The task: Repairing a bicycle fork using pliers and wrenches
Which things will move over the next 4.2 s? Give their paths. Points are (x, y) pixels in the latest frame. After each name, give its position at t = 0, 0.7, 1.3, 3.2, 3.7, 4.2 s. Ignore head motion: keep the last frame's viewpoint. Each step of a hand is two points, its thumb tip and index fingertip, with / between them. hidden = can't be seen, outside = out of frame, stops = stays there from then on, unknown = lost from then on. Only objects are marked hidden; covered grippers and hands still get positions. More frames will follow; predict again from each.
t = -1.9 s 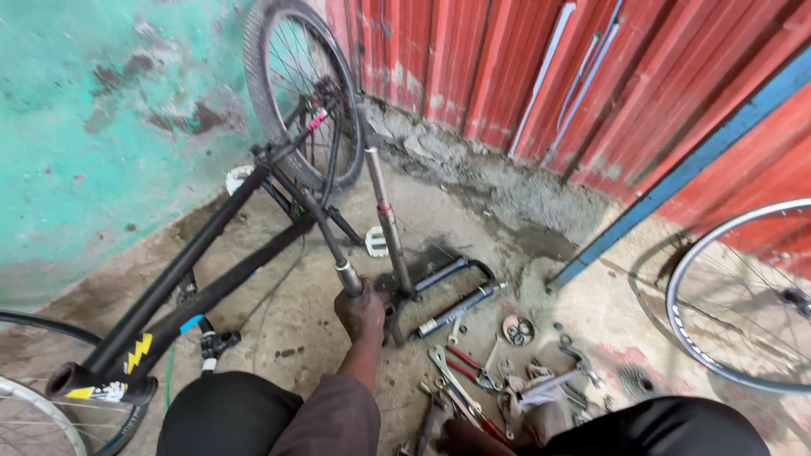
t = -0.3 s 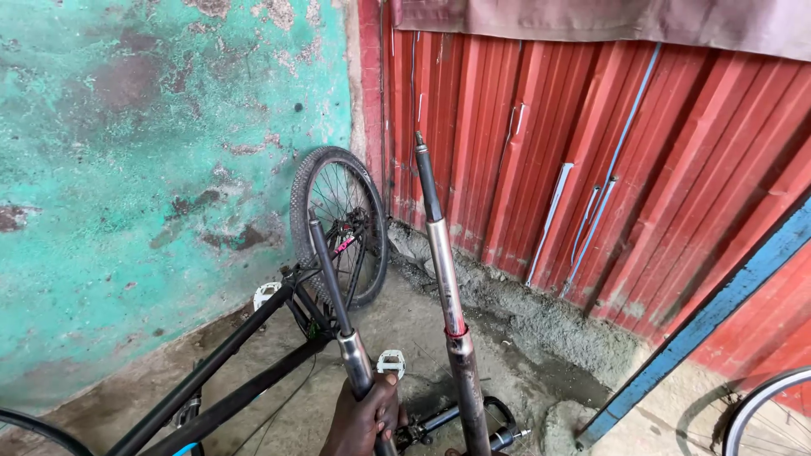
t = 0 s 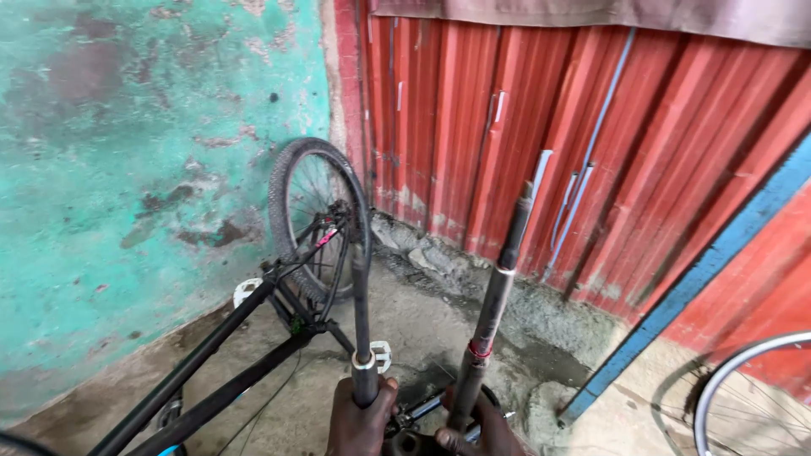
suspension fork upper assembly (silver tubes, black crown): (475, 361) (455, 375) (463, 359) (430, 340) (405, 327) (390, 363)
left hand: (391, 385)/(392, 398) (367, 397)/(367, 397) (405, 376)/(389, 347) (435, 370)/(441, 389) (402, 351)/(425, 360) (390, 370)/(404, 387)
right hand: (449, 428)/(453, 387) (428, 419)/(431, 395) (480, 397)/(461, 400) unknown

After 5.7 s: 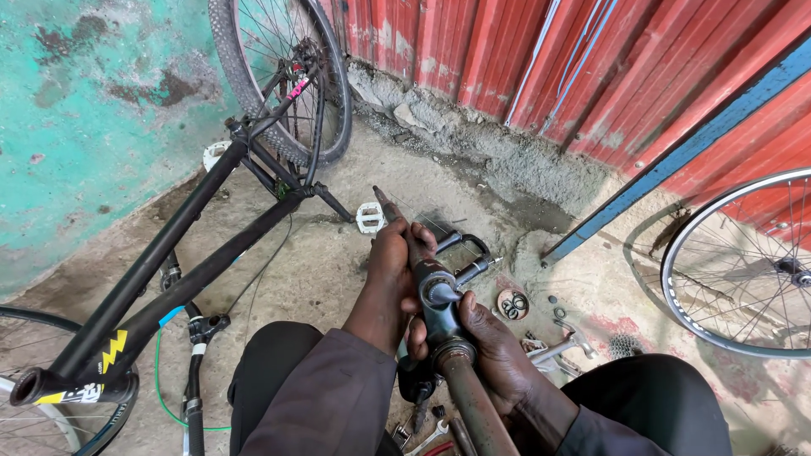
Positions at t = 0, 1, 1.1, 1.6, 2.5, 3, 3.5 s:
left hand: (402, 222)/(407, 222) (403, 224)/(405, 226) (402, 223)/(406, 226) (411, 228)/(412, 232) (409, 229)/(411, 231) (407, 232)/(420, 260) (432, 230)/(425, 237)
right hand: (471, 291)/(411, 309) (471, 284)/(407, 313) (472, 284)/(408, 313) (474, 284)/(412, 310) (463, 285)/(408, 299) (473, 266)/(414, 302) (490, 263)/(431, 288)

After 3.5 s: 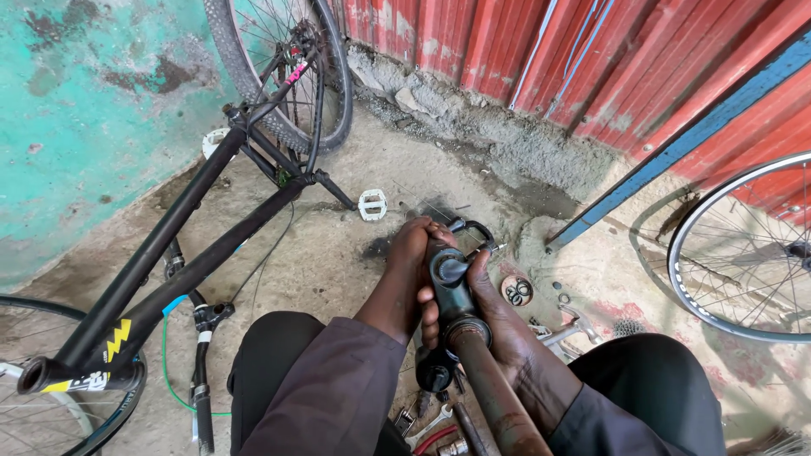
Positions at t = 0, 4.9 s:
suspension fork upper assembly (silver tubes, black crown): (449, 276) (492, 204)
left hand: (432, 218)/(426, 225) (445, 283)/(438, 278)
right hand: (491, 251)/(431, 277) outside

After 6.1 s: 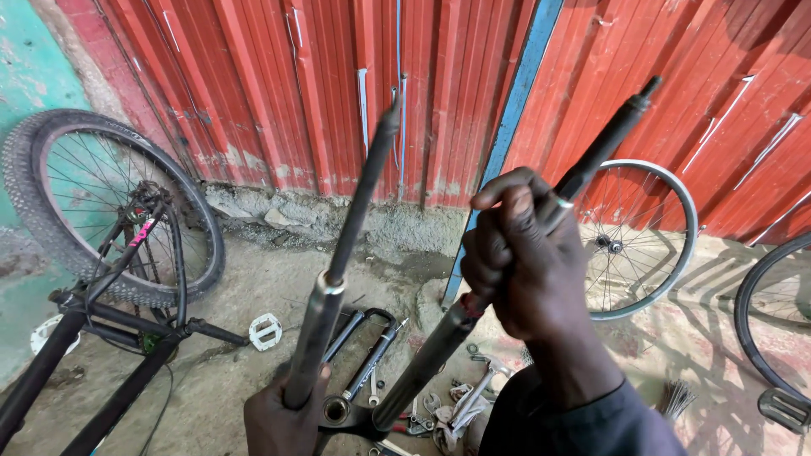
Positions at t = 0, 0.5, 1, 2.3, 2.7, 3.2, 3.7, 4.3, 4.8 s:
suspension fork upper assembly (silver tubes, black crown): (424, 361) (374, 410) (341, 402) (359, 408) (336, 383) (238, 324) (263, 394) (291, 418) (288, 414)
left hand: (324, 377)/(317, 400) (330, 375)/(323, 414) (332, 379)/(319, 425) (359, 403)/(349, 406) (257, 343)/(264, 367) outside/(21, 437) (187, 363)/(203, 374) (251, 356)/(251, 367) (229, 359)/(225, 361)
right hand: (523, 193)/(484, 205) (417, 302)/(385, 323) (318, 394)/(322, 403) (401, 297)/(390, 346) (390, 328)/(392, 320) (404, 395)/(398, 387) (375, 453)/(373, 442) (322, 418)/outside (327, 408)/(313, 453)

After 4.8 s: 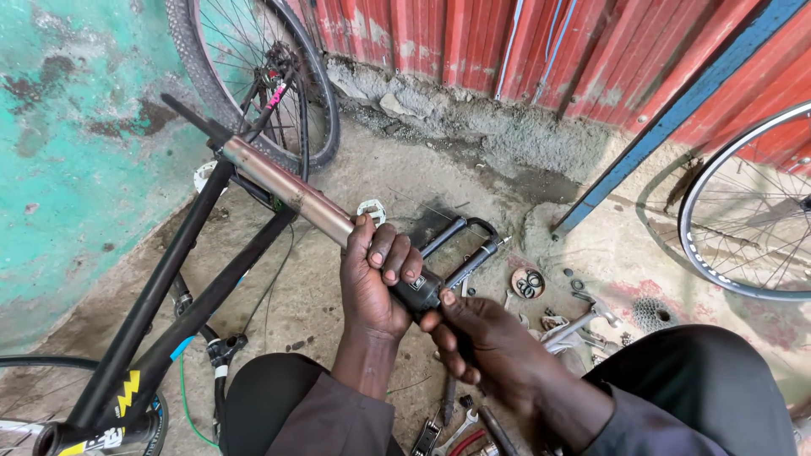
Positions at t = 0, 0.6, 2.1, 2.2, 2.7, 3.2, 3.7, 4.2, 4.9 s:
suspension fork upper assembly (silver tubes, black crown): (412, 286) (443, 285) (425, 258) (415, 253) (385, 271) (386, 265) (386, 259) (397, 248) (392, 246)
left hand: (366, 220)/(362, 222) (425, 225)/(440, 238) (456, 268)/(443, 275) (441, 258)/(433, 250) (402, 235)/(404, 246) (378, 233)/(390, 222) (356, 231)/(375, 218) (376, 237)/(387, 226) (404, 226)/(405, 226)
right hand: (447, 292)/(428, 327) (416, 270)/(416, 277) (474, 246)/(434, 238) (464, 243)/(421, 247) (420, 260)/(410, 272) (397, 333)/(419, 278) (418, 305)/(439, 257) (471, 273)/(450, 242) (485, 274)/(466, 248)

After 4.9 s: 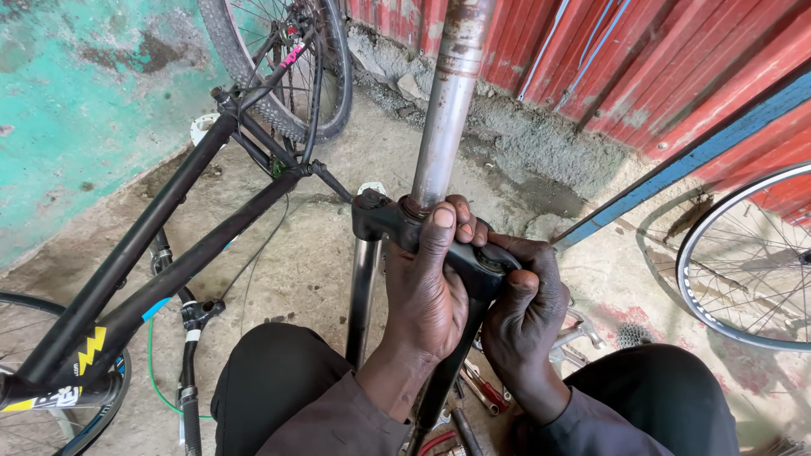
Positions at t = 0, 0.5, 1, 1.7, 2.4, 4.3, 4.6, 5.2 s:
suspension fork upper assembly (silver tubes, black crown): (424, 234) (424, 240) (427, 240) (353, 265) (357, 271) (376, 243) (382, 242) (388, 247)
left hand: (447, 215)/(445, 214) (453, 218)/(445, 223) (422, 204)/(430, 220) (313, 240)/(339, 238) (317, 239)/(345, 246) (360, 206)/(374, 207) (372, 206)/(396, 222) (374, 213)/(398, 221)
right hand: (525, 279)/(496, 248) (528, 278)/(492, 252) (496, 264)/(469, 234) (440, 436)/(435, 430) (441, 440)/(442, 441) (453, 366)/(462, 365) (453, 386)/(470, 369) (464, 387)/(467, 383)

